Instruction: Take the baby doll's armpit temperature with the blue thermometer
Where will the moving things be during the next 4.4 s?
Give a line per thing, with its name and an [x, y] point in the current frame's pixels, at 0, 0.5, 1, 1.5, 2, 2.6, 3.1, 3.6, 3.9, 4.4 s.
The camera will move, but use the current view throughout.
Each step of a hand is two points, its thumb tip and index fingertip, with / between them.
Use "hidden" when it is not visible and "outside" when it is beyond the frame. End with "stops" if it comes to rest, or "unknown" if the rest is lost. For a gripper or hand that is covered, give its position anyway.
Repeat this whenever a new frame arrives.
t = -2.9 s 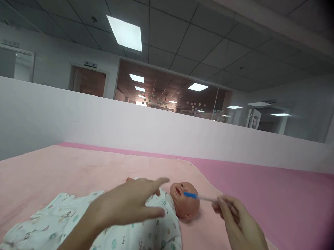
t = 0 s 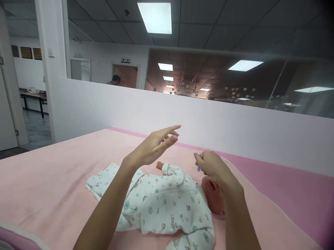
blue-tipped glass thermometer: [200, 165] [205, 166] [314, 197] [229, 212] [232, 240] [236, 241] [238, 245] stops
baby doll in white printed onesie: [163, 201] [163, 201] [163, 201] [163, 201] [163, 201] [163, 201] [169, 199] [168, 203] [165, 204] [165, 204]
left hand: [177, 135]/[182, 126] [183, 145]/[185, 144] [184, 147]/[184, 148] [183, 148]/[184, 151] [200, 196]/[200, 194] [197, 193]/[195, 195] [191, 189]/[192, 192] [191, 187]/[192, 194] [190, 188]/[192, 193] [189, 190]/[193, 188]
right hand: [193, 152]/[194, 169] [208, 150]/[204, 169] [228, 173]/[234, 213] [210, 161]/[207, 185] [231, 243]/[226, 238] [225, 220]/[217, 212] [197, 194]/[190, 183] [195, 196]/[187, 185] [196, 193]/[187, 185] [195, 191]/[190, 185]

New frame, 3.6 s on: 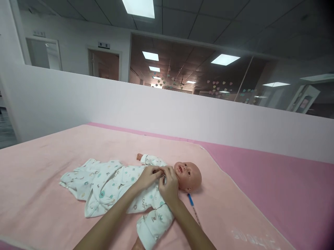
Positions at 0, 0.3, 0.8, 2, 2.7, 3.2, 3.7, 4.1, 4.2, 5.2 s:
left hand: [162, 171]/[163, 177] [162, 172]/[163, 176] [160, 174]/[165, 172] [154, 178]/[152, 177] [153, 177]/[155, 176] [153, 176]/[152, 180] [151, 176]/[153, 178] [137, 187]/[137, 183] [136, 187]/[136, 183] [139, 185]/[137, 184]
right hand: [165, 178]/[159, 170] [166, 175]/[159, 170] [166, 174]/[161, 170] [169, 175]/[163, 172] [168, 174]/[164, 174] [168, 174]/[163, 175] [168, 174]/[163, 175] [171, 174]/[164, 174] [171, 174]/[164, 174] [169, 173]/[165, 170]

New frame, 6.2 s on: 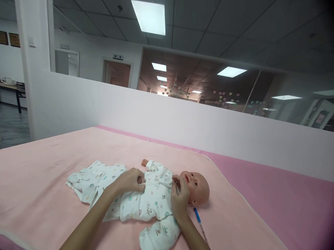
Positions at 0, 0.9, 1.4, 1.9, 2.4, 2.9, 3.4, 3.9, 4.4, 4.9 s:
left hand: [141, 187]/[138, 187] [171, 184]/[172, 185] [165, 173]/[167, 174] [165, 173]/[167, 174] [165, 172]/[166, 177] [153, 166]/[157, 159] [155, 165]/[157, 165] [151, 174]/[155, 168] stops
right hand: [176, 183]/[172, 178] [196, 193]/[195, 188] [182, 169]/[181, 168] unknown

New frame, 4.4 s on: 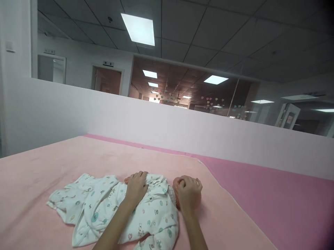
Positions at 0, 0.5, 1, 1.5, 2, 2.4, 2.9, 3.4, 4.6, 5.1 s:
right hand: [184, 182]/[179, 182] [193, 178]/[188, 180] [194, 179]/[190, 175] [193, 179]/[191, 174] [193, 178]/[191, 174] [193, 179]/[189, 176] [193, 179]/[187, 178] [193, 179]/[186, 180] [194, 179]/[194, 175] [194, 179]/[194, 175]

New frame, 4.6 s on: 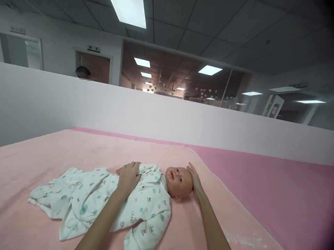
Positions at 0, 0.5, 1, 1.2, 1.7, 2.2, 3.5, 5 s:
left hand: [137, 174]/[141, 165] [137, 173]/[141, 165] [137, 172]/[141, 165] [137, 172]/[139, 163] [137, 167]/[134, 163] [154, 181]/[155, 178] [151, 168]/[153, 175] [137, 160]/[141, 164]
right hand: [187, 167]/[187, 163] [187, 166]/[187, 163] [186, 167]/[185, 163] [187, 167]/[184, 164] [188, 167]/[185, 166] [201, 170]/[199, 168] [155, 175]/[151, 177] [157, 169]/[157, 167]

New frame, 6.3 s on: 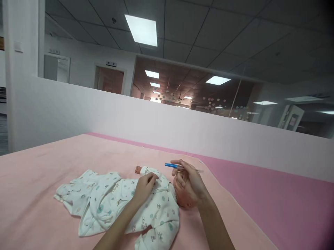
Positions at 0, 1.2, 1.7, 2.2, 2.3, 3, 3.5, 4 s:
blue-tipped glass thermometer: [183, 167] [201, 229] stops
left hand: [156, 176]/[159, 180] [163, 193]/[164, 196] [163, 191]/[168, 187] [163, 189]/[167, 187] [163, 189]/[167, 186] [163, 192]/[169, 185] [162, 187]/[167, 183] [159, 185]/[164, 186]
right hand: [181, 160]/[173, 164] [167, 184]/[161, 181] [168, 193]/[163, 178] [169, 193]/[164, 179] [169, 193]/[164, 180] [170, 192]/[169, 176] [170, 192]/[167, 177] [170, 193]/[163, 184]

